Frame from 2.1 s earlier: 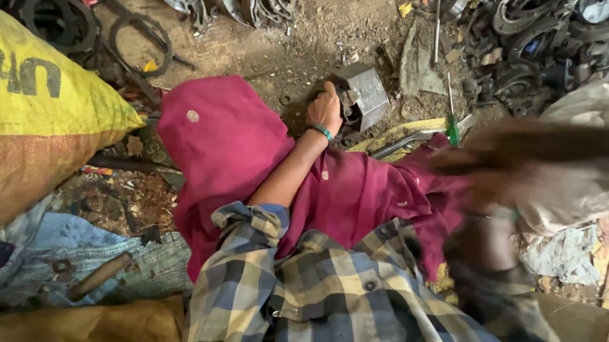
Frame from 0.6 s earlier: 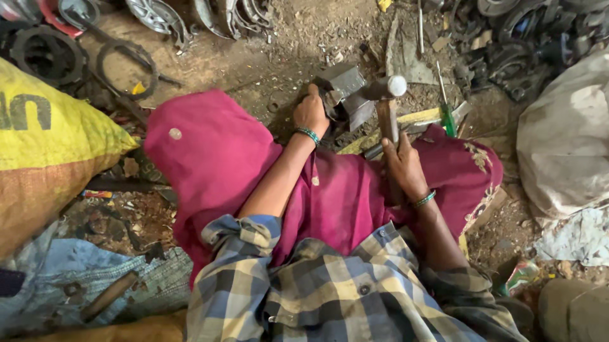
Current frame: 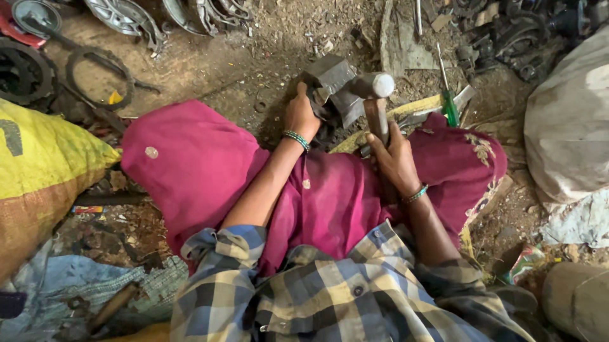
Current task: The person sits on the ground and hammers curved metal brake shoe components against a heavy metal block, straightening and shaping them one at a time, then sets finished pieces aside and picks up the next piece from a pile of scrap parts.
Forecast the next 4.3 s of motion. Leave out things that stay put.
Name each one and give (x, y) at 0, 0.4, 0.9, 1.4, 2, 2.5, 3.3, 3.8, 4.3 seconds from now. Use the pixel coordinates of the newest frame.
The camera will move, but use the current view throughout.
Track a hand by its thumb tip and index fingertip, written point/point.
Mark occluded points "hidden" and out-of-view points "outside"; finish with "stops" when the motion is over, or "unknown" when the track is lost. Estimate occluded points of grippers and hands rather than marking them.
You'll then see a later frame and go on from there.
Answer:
wooden-handled hammer: (376, 114) (504, 118) (406, 102) (426, 116) (527, 147) (484, 94) (396, 125) (395, 131) (395, 131)
dark grey rag: (322, 106) (326, 110) (331, 104) (333, 109) (337, 112) (337, 111) (301, 113) (288, 132) (256, 100)
curved metal brake shoe: (322, 95) (328, 95) (333, 91) (334, 98) (340, 100) (339, 98) (309, 98) (310, 122) hidden
left hand: (318, 106)/(305, 88) (322, 118)/(308, 90) (327, 99)/(314, 82) (324, 114)/(312, 98) (327, 116)/(318, 96) (326, 110)/(316, 81) (301, 112)/(286, 84) (291, 132)/(288, 97) (256, 101)/(240, 69)
right hand: (371, 135)/(380, 125) (452, 151)/(444, 139) (406, 132)/(409, 128) (413, 143)/(412, 131) (449, 141)/(436, 143) (462, 125)/(460, 109) (398, 120)/(412, 111) (319, 133)/(321, 116) (601, 143)/outside

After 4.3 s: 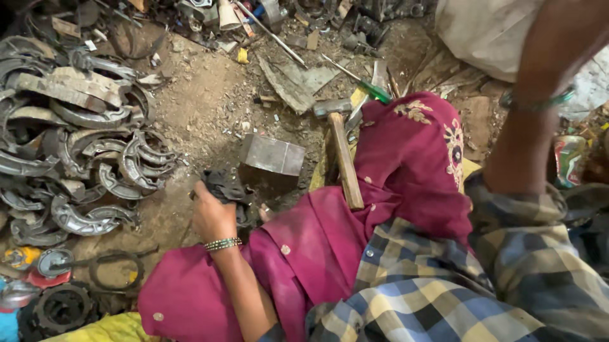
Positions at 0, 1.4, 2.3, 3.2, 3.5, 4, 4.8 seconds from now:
dark grey rag: (229, 195) (211, 200) (211, 201) (212, 198) (211, 198) (214, 201) (215, 193)
small metal fragment: hidden hidden (272, 95) (325, 57) hidden hidden hidden
left hand: (230, 195)/(202, 184) (248, 178)/(234, 160) (250, 177)/(235, 164) (249, 173)/(234, 163) (252, 172)/(236, 160) (254, 170)/(237, 160) (254, 155)/(239, 146)
right hand: (528, 11)/outside (284, 118)/(280, 117) (276, 98)/(273, 94) (303, 70)/(299, 63) (266, 102)/(262, 98) (260, 100)/(263, 90) outside

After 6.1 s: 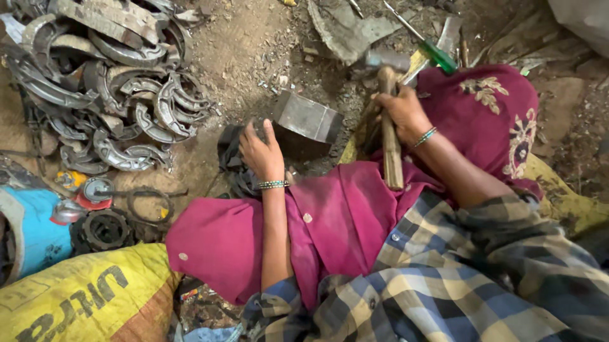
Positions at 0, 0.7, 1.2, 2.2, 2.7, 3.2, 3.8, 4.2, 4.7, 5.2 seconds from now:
wooden-handled hammer: (388, 109) (415, 52) (410, 52) stops
hexagonal metal block: (306, 123) (306, 123) (301, 116) (305, 79) (304, 76) (309, 77) stops
left hand: (268, 121)/(252, 121) (278, 119)/(270, 122) (295, 125)/(301, 130) (305, 78)/(302, 91) (310, 78)/(307, 95) (318, 75)/(316, 93) (292, 125)/(293, 125) (296, 107)/(297, 104) (279, 104)/(257, 85) (274, 95)/(250, 67)
right hand: (375, 93)/(376, 88) (398, 37)/(426, 2) (312, 120)/(316, 99) (324, 53)/(330, 59) (324, 47)/(328, 50) (342, 46)/(342, 53) (337, 39)/(336, 44) (337, 40)/(337, 46) (340, 48)/(338, 55) (341, 56)/(338, 60)

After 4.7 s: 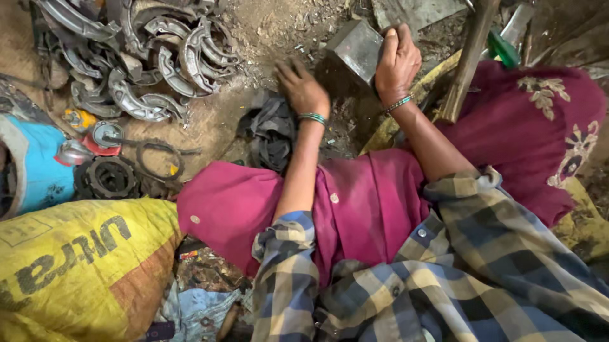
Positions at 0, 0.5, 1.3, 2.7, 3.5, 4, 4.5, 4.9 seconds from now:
curved metal brake shoe: hidden hidden hidden hidden (169, 43) (174, 50) (183, 55) (308, 87)
left hand: (308, 75)/(289, 50) (305, 63)/(286, 27) (364, 136)/(356, 128) (344, 83)/(339, 73) (212, 50)/(190, 37) (184, 53)/(162, 58) (181, 61)/(163, 54) (300, 101)/(294, 79)
right hand: (394, 22)/(388, 30) (391, 31)/(385, 35) (389, 16)/(384, 16) (393, 18)/(387, 19) (355, 111)/(352, 99) (348, 115)/(346, 109) (345, 112)/(344, 104) (343, 124)/(348, 84)

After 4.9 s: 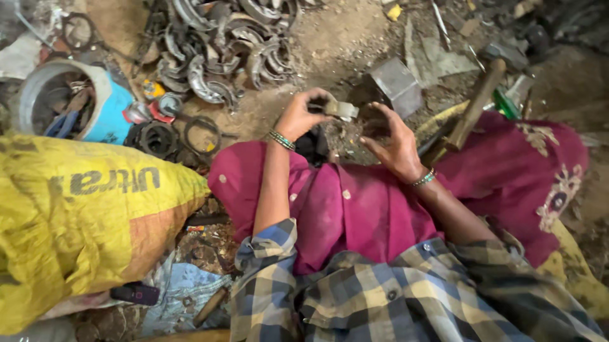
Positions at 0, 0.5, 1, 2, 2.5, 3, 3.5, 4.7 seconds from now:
wooden-handled hammer: (485, 90) (485, 90) (485, 90) (485, 90) (485, 90) (484, 87) (487, 82) (412, 108)
dark grey rag: (312, 141) (312, 141) (328, 121) (359, 130) (358, 111) (359, 111) (364, 109) (377, 105)
curved metal brake shoe: (340, 109) (365, 127) (362, 124) (370, 121) (363, 98) (363, 102) (371, 99) (393, 93)
left hand: (330, 119)/(330, 101) (313, 141)/(293, 97) (329, 128)/(314, 94) (361, 139)/(349, 115) (365, 118)/(346, 101) (366, 123)/(349, 107) (371, 120)/(354, 99) (388, 116)/(372, 94)
right hand: (363, 140)/(374, 106) (367, 135)/(371, 117) (368, 132)/(371, 117) (385, 130)/(387, 112) (470, 117)/(474, 114) (489, 89)/(469, 95) (460, 105)/(465, 107) (414, 141)/(430, 127)

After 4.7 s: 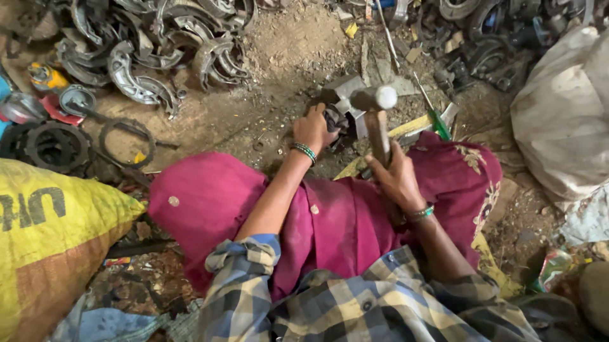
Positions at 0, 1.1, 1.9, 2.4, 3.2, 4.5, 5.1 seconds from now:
wooden-handled hammer: (378, 128) (559, 122) (540, 105) (571, 114) (580, 110) (568, 116) (472, 89)
right hand: (369, 156)/(381, 143) (555, 110)/(549, 104) (469, 115)/(475, 111) (589, 93)/(574, 85) outside/(594, 98) (552, 107)/(536, 102) (463, 118)/(459, 126)

